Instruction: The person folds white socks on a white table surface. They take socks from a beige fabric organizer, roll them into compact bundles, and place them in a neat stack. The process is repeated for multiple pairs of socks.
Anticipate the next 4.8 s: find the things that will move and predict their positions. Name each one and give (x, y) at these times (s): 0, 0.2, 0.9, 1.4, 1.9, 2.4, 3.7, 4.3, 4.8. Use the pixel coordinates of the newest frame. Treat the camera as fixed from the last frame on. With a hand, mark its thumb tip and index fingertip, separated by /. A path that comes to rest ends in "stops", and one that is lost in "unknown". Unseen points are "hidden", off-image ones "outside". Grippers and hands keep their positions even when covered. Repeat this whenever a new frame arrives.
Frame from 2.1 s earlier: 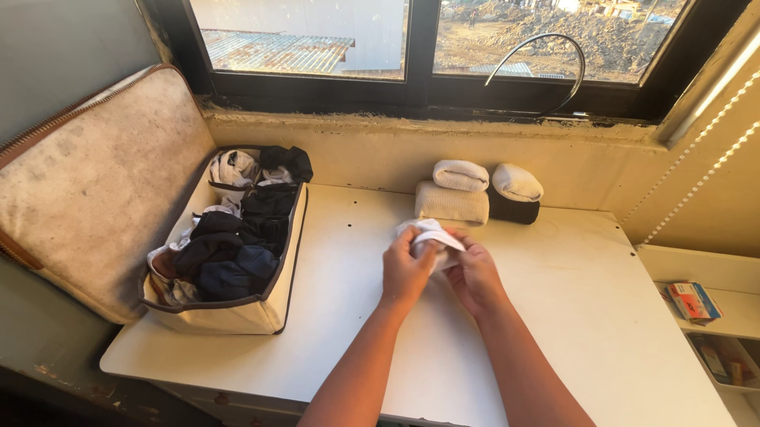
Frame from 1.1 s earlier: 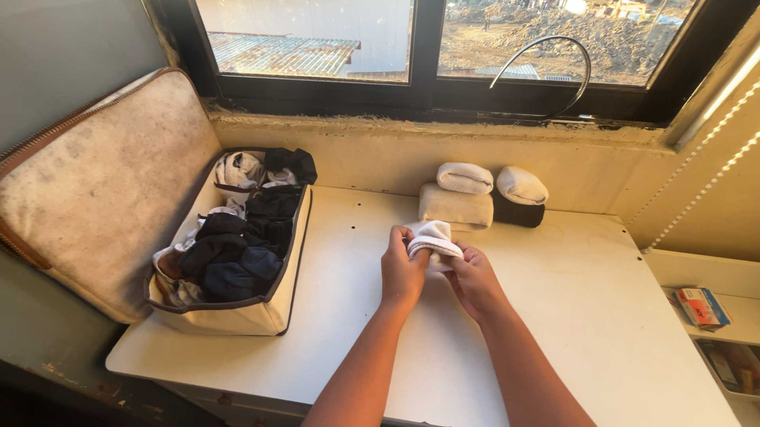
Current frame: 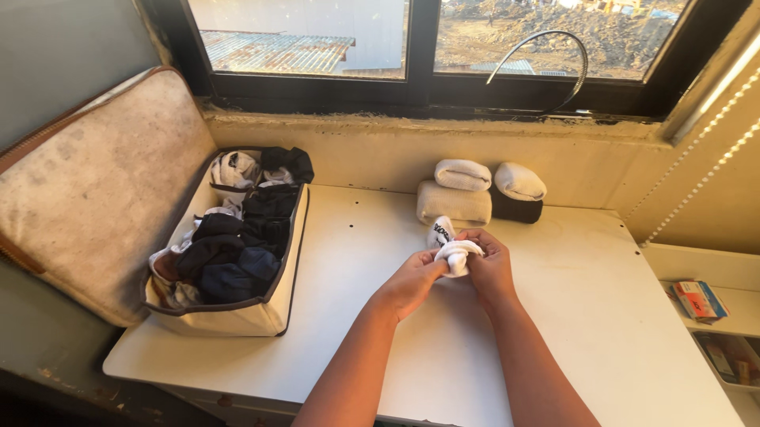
white sock with black lettering: (452, 249) (446, 248) (446, 244) (436, 243) (435, 251) (447, 249) (462, 247) (458, 257) (453, 256)
left hand: (452, 266)/(463, 262) (446, 256)/(455, 248) (427, 237)/(442, 239) (433, 248)/(421, 234) (425, 247)/(427, 237) (440, 239)/(454, 250) (450, 243)/(447, 242) (441, 235)/(436, 236) (427, 236)/(443, 232)
right hand: (460, 251)/(458, 237) (459, 244)/(453, 233) (459, 256)/(457, 219) (450, 254)/(445, 229) (456, 252)/(438, 223) (459, 252)/(443, 239) (453, 252)/(449, 236) (458, 281)/(441, 246) (463, 258)/(440, 241)

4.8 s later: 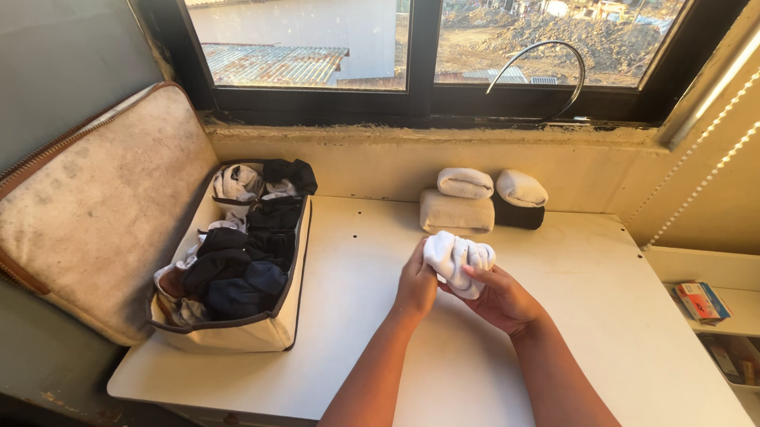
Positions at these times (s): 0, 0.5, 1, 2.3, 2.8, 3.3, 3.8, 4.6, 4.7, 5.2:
white sock with black lettering: (458, 261) (470, 248) (444, 250) (454, 267) (456, 258) (451, 277) (471, 287) (459, 280) (460, 282) (480, 301)
left hand: (431, 242)/(446, 237) (413, 230)/(416, 237) (366, 232)/(372, 237) (373, 231)/(375, 221) (426, 254)/(397, 233) (420, 257)/(398, 227) (460, 270)/(470, 243) (475, 306)/(444, 254) (483, 312)/(443, 255) (438, 269)/(420, 256)
right hand: (469, 263)/(445, 247) (514, 240)/(507, 240) (553, 242)/(569, 250) (512, 249)/(501, 248) (503, 255)/(503, 255) (497, 264)/(480, 272) (504, 288)/(515, 280) (466, 294)/(468, 266) (475, 294)/(473, 268) (479, 294)/(486, 287)

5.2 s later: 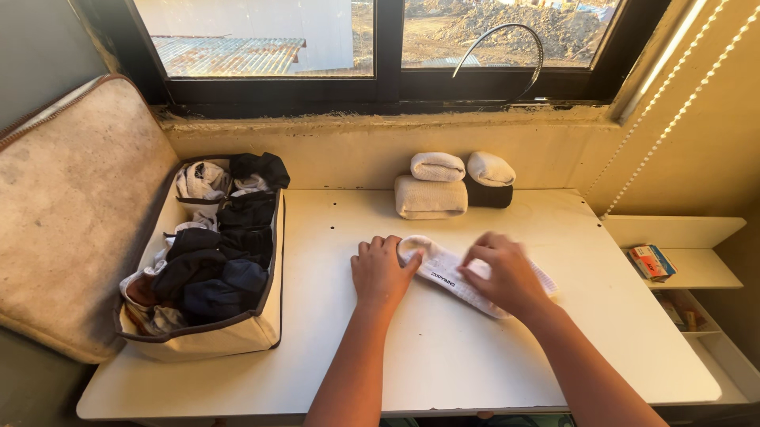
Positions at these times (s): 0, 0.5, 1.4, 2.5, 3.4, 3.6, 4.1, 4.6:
white sock with black lettering: (461, 280) (483, 277) (489, 280) (487, 286) (440, 309) (441, 308) (379, 266) (393, 248)
left hand: (418, 254)/(399, 242) (405, 254)/(404, 233) (397, 246)/(401, 239) (410, 247)/(395, 243) (396, 248)/(396, 234) (382, 243)/(378, 236) (304, 242)/(298, 218) (209, 226)/(174, 203)
right hand: (460, 274)/(465, 266) (419, 272)/(410, 256) (424, 282)/(421, 276) (430, 282)/(406, 263) (417, 254)/(416, 232) (404, 288)/(396, 270) (379, 263)/(356, 274) (202, 182)/(187, 179)

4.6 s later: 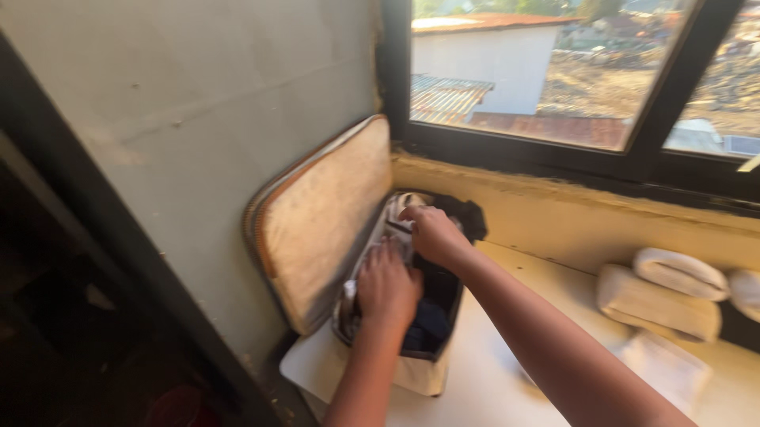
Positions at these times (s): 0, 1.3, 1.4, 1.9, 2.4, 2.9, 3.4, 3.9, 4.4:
white sock with black lettering: (647, 368) (647, 368) (647, 368) (599, 358) (623, 347) stops
white sock with black lettering: (406, 208) (569, 281) (616, 301) (683, 398) (705, 375) (714, 387) (704, 393) (691, 390) (728, 410)
left hand: (411, 268)/(390, 238) (560, 265)/(546, 242) (580, 283)/(574, 268) (616, 402)/(630, 361) (682, 345)/(679, 340) (750, 415)/(733, 396) (697, 381)/(712, 374) (700, 390)/(697, 384) (705, 386)/(709, 380)
right hand: (416, 225)/(404, 219) (615, 286)/(611, 289) (680, 311)/(677, 311) outside (758, 393)/(759, 380) outside outside (753, 414)/(736, 408) outside/(734, 405)

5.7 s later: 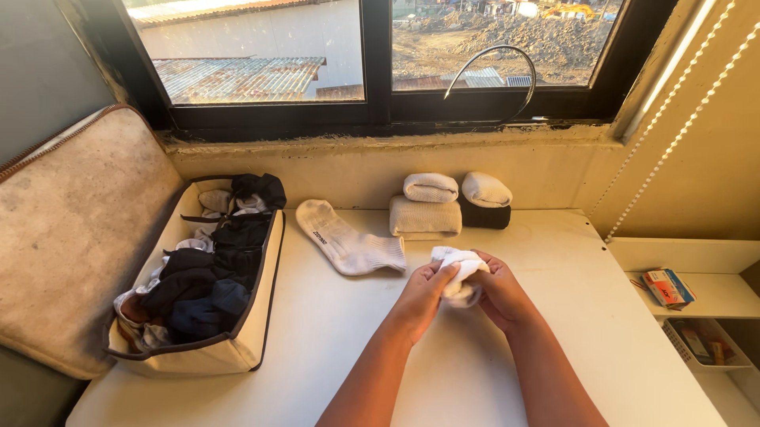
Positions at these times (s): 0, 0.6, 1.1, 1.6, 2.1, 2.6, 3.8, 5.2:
white sock with black lettering: (458, 273) (446, 264) (458, 261) (443, 267) (441, 266) (452, 281) (442, 257) (445, 300)
left hand: (456, 268)/(467, 265) (432, 259)/(426, 251) (455, 266)/(463, 261) (440, 251)/(441, 259) (442, 252)/(442, 255) (439, 250)/(440, 256) (368, 234)/(385, 238) (454, 321)/(435, 282)
right hand: (463, 272)/(453, 260) (460, 278)/(449, 244) (462, 266)/(461, 246) (450, 273)/(437, 262) (443, 273)/(435, 254) (467, 287)/(436, 268) (498, 240)/(503, 247) (482, 271)/(493, 255)

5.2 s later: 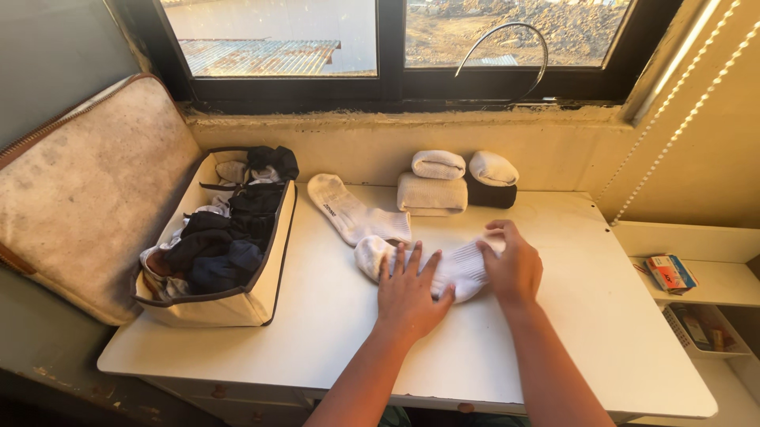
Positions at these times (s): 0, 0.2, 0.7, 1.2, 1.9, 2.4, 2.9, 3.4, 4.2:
white sock with black lettering: (357, 218) (357, 218) (357, 218) (357, 218) (357, 218) (357, 218) (357, 218) (357, 218) (342, 201)
white sock with black lettering: (444, 268) (426, 264) (438, 272) (444, 281) (454, 284) (454, 286) (435, 281) (428, 275) (391, 274)
left hand: (451, 287)/(435, 251) (451, 294)/(432, 251) (448, 294)/(434, 255) (385, 244)/(376, 243) (390, 241)/(384, 237) (384, 245)/(388, 239) (387, 255)/(371, 243) (366, 266)/(367, 245) (331, 238)/(347, 230)
right hand: (481, 242)/(492, 228) (442, 261)/(438, 248) (449, 279)/(446, 249) (422, 266)/(410, 251) (403, 276)/(386, 262) (397, 285)/(386, 255) (447, 295)/(442, 263) (440, 289)/(440, 254) (366, 205)/(363, 198)

